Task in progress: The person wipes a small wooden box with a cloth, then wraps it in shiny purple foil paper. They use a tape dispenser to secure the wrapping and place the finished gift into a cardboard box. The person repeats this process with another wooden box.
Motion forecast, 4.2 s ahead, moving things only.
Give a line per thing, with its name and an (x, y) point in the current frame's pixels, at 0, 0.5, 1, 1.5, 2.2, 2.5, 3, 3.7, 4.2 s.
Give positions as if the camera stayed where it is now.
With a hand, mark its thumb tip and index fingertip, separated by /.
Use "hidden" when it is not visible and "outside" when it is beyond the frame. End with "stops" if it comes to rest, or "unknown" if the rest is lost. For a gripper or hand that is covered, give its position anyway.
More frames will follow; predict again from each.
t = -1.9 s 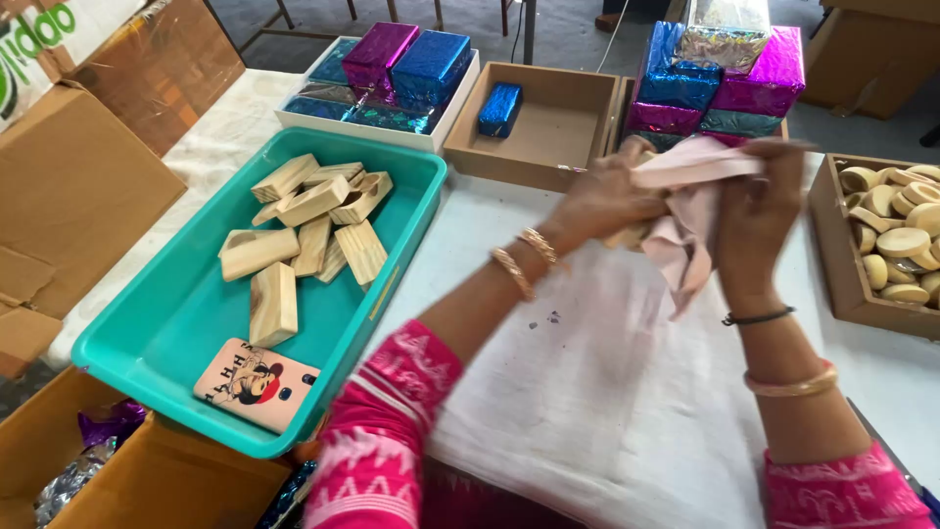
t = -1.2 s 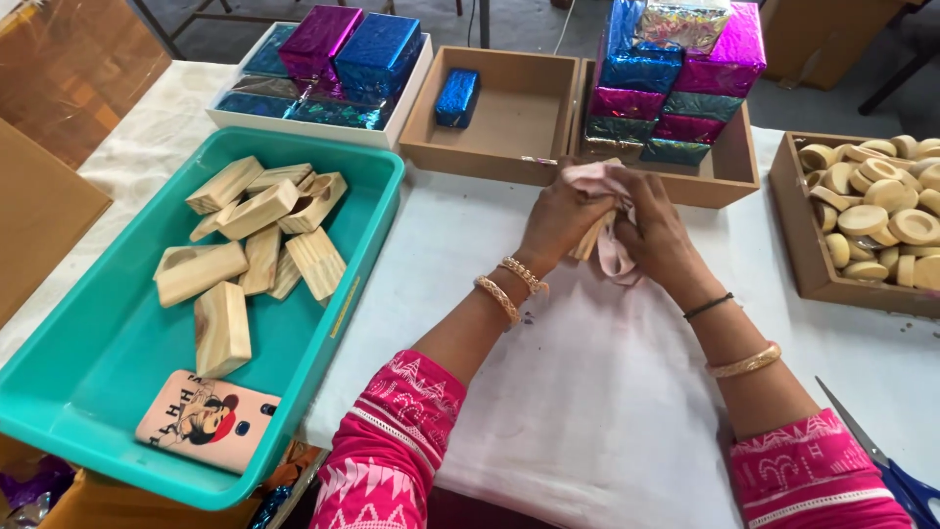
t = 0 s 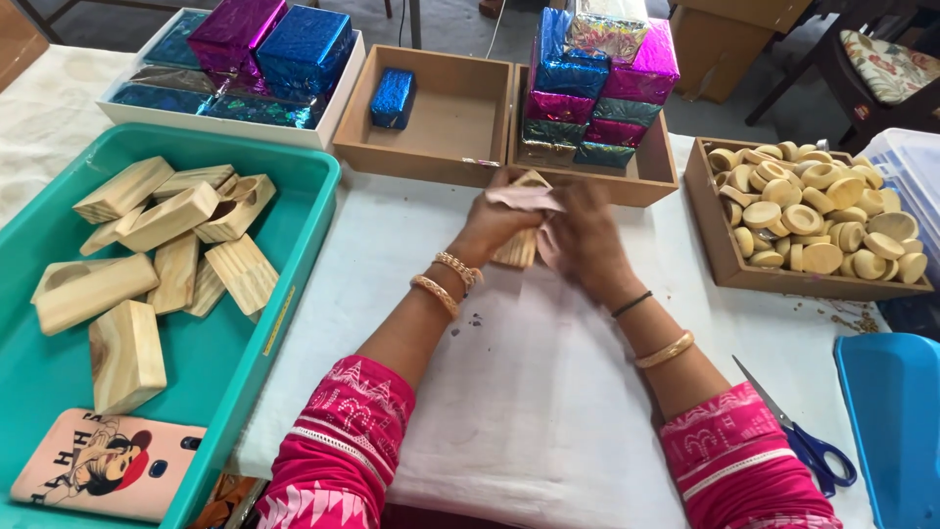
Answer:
pale pink cloth: (535, 209) (536, 233) (514, 204) (547, 205) (570, 198) (604, 220) (661, 256) (609, 312) (608, 308)
flat wooden box lid: (520, 228) (496, 223) (492, 251) (499, 245) (541, 251) (570, 256) (542, 242) (503, 223) (503, 223)
wooden box base with two round holes: hidden hidden (545, 267) (545, 267) (574, 226) (587, 228) (586, 239) hidden hidden
small round wooden cup: hidden hidden hidden hidden hidden hidden hidden (864, 184) (641, 182)
left hand: (545, 223)/(535, 183) (508, 223)/(512, 185) (515, 245)/(526, 190) (513, 245)/(523, 213) (540, 217)/(526, 212) (558, 273)/(578, 234) (561, 261)/(569, 237) (609, 280)/(613, 252) (615, 229)/(610, 229)
right hand: (539, 226)/(550, 216) (527, 276)/(537, 243) (525, 234)/(532, 226) (563, 202)/(566, 208) (588, 213)/(590, 197) (607, 217)/(609, 202) (665, 201)/(668, 195) (861, 170)/(870, 169) (633, 195)/(629, 167)

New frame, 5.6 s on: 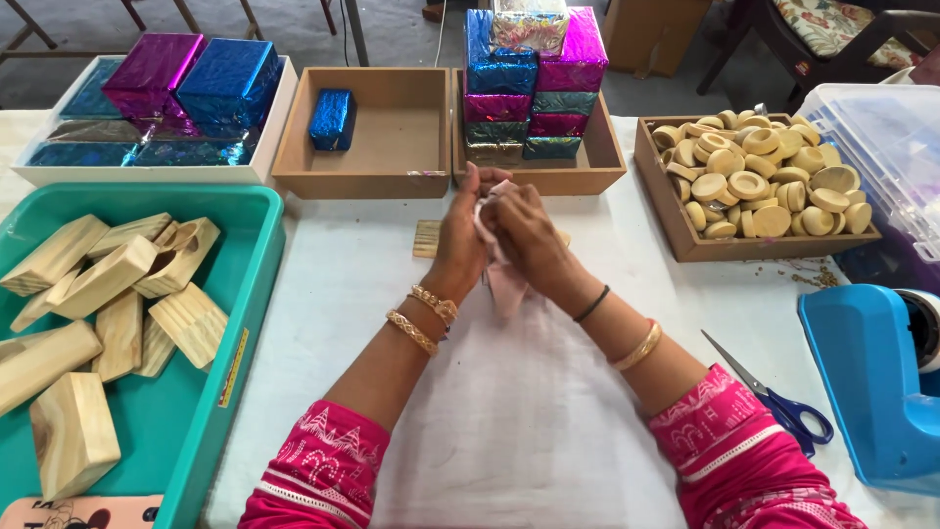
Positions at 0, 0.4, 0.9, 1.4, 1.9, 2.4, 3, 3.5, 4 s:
pale pink cloth: (501, 257) (570, 232) (736, 216) (743, 224) (757, 208) (587, 270) (502, 197) (551, 220) (639, 251)
small round wooden cup: hidden (508, 202) (513, 225) (518, 217) (516, 224) hidden hidden hidden hidden
small round wooden cup: hidden hidden hidden hidden (795, 128) (525, 201) (523, 199) (522, 198) (548, 233)
left hand: (459, 166)/(499, 179) (527, 208)/(525, 189) (510, 218)/(520, 196) (512, 234)/(533, 217) (512, 219)/(519, 212) (544, 214)/(536, 169) (517, 200)/(493, 162) (542, 209)/(520, 162) (563, 245)/(540, 209)
right hand: (485, 225)/(487, 217) (567, 173)/(573, 153) (745, 133)/(753, 132) (755, 143)/(771, 129) (779, 142)/(795, 121) (534, 197)/(548, 186) (503, 212)/(506, 202) (565, 167)/(560, 160) (614, 159)/(638, 174)

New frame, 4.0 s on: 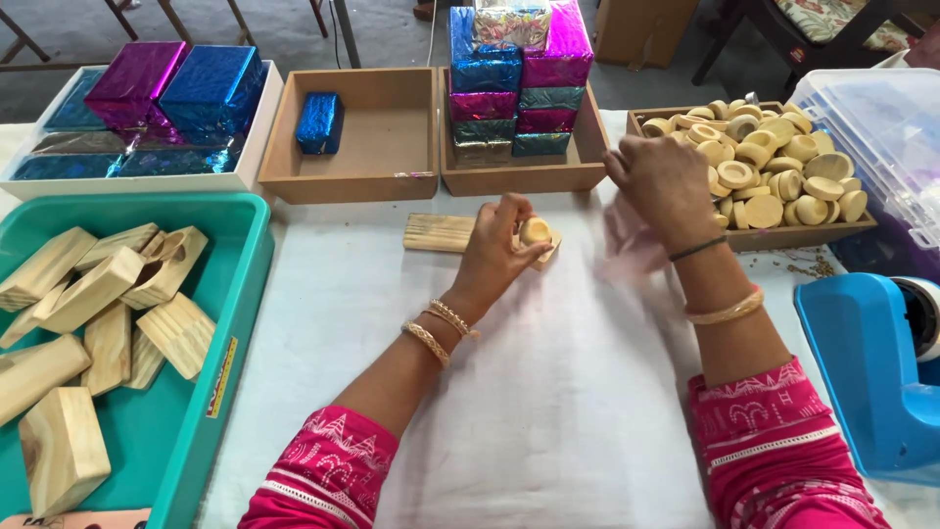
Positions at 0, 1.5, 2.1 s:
pale pink cloth: (632, 247) (604, 307) (587, 236)
flat wooden box lid: (442, 234) (502, 234) (502, 231)
wooden box base with two round holes: (539, 250) (509, 248) (510, 240)
left hand: (552, 244)/(527, 208) (515, 271)/(490, 199) (510, 257)/(493, 214)
right hand: (602, 155)/(628, 170) (562, 297)/(550, 257) (607, 231)/(599, 215)

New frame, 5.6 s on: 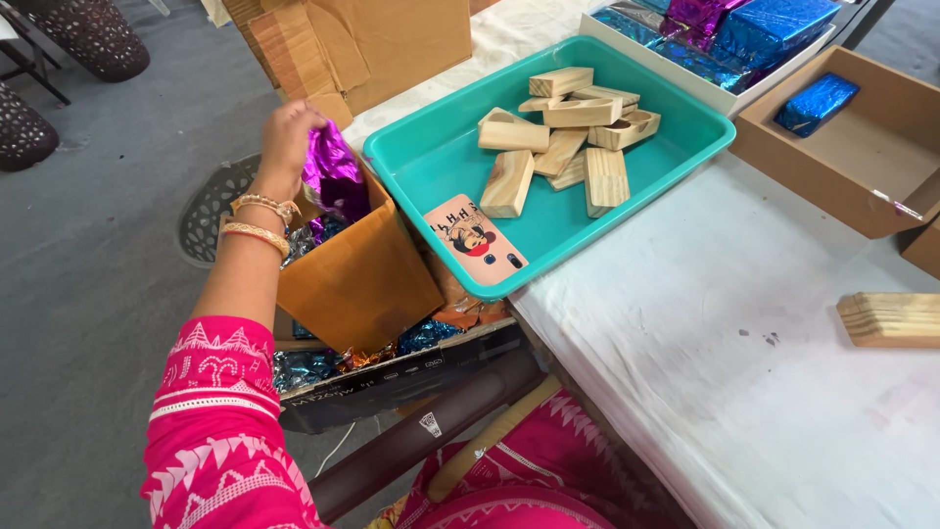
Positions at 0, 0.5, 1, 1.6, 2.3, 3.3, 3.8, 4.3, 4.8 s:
flat wooden box lid: (896, 310) (896, 310) (924, 310) outside stops
wooden box base with two round holes: (896, 334) (896, 334) (922, 338) outside hidden hidden hidden hidden hidden
purple and silver foil sheet: (332, 169) (328, 130) (686, 205) (910, 372) (898, 336) (913, 363) (908, 343) (906, 374) (886, 356)
left hand: (320, 119)/(325, 121) (289, 74)/(291, 79) (680, 302)/(695, 288) outside (900, 462)/(917, 453) outside/(920, 249) (902, 242)/(881, 239) (916, 308)/(927, 296) (923, 302)/(914, 297)

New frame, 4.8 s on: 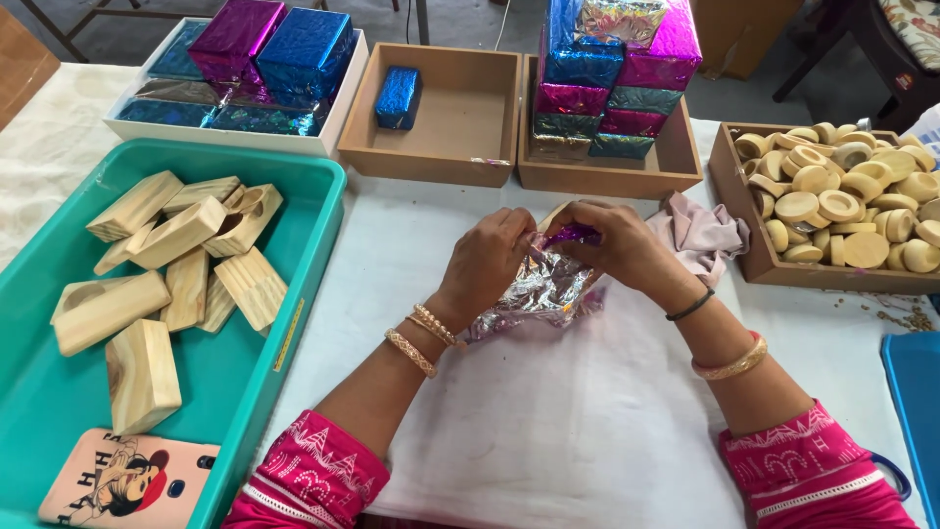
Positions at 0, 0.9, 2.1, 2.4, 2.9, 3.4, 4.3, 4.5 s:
purple and silver foil sheet: (543, 284) (549, 277) (569, 259) (574, 258) (564, 248) (557, 245) (566, 233) (564, 229)
left hand: (533, 233)/(527, 231) (513, 221)/(504, 216) (574, 320)/(585, 265) (553, 300)/(561, 266) (500, 238)/(483, 216) (478, 217)/(475, 204) (551, 310)/(571, 229) (531, 294)/(556, 240)
right hand: (558, 252)/(555, 230) (581, 220)/(579, 214) (622, 209)/(631, 197) (548, 235)/(548, 225) (537, 248)/(541, 219) (534, 254)/(533, 220) (583, 311)/(564, 268) (585, 281)/(588, 270)

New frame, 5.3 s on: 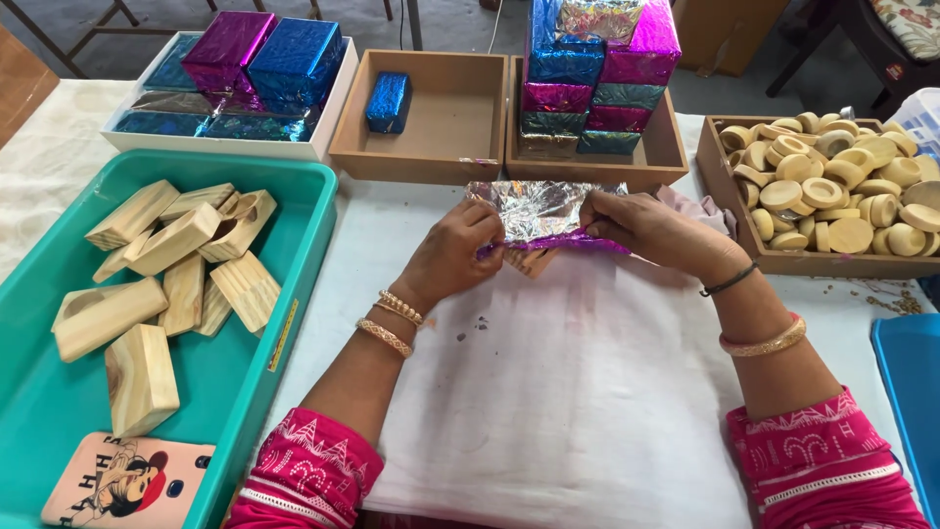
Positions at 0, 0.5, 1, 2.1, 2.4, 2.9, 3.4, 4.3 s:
flat wooden box lid: (530, 256) (530, 256) hidden hidden hidden (565, 218) (595, 206) (546, 220)
wooden box base with two round holes: (533, 269) (533, 269) hidden hidden hidden hidden (600, 221) (544, 240)
purple and silver foil sheet: (546, 217) (555, 223) (566, 258) (545, 255) (545, 252) (541, 253) (558, 264) (551, 281)
left hand: (497, 246)/(496, 235) (508, 256)/(512, 245) (504, 270)/(511, 261) (535, 285)/(549, 240) (536, 287)/(544, 246) (537, 291)/(555, 253) (538, 290)/(543, 244) (546, 310)/(524, 230)
right hand: (590, 234)/(590, 223) (562, 286)/(557, 257) (556, 268)/(552, 255) (591, 195)/(581, 184) (598, 189)/(577, 200) (569, 263)/(544, 194) (602, 241)/(616, 196) (551, 250)/(565, 212)

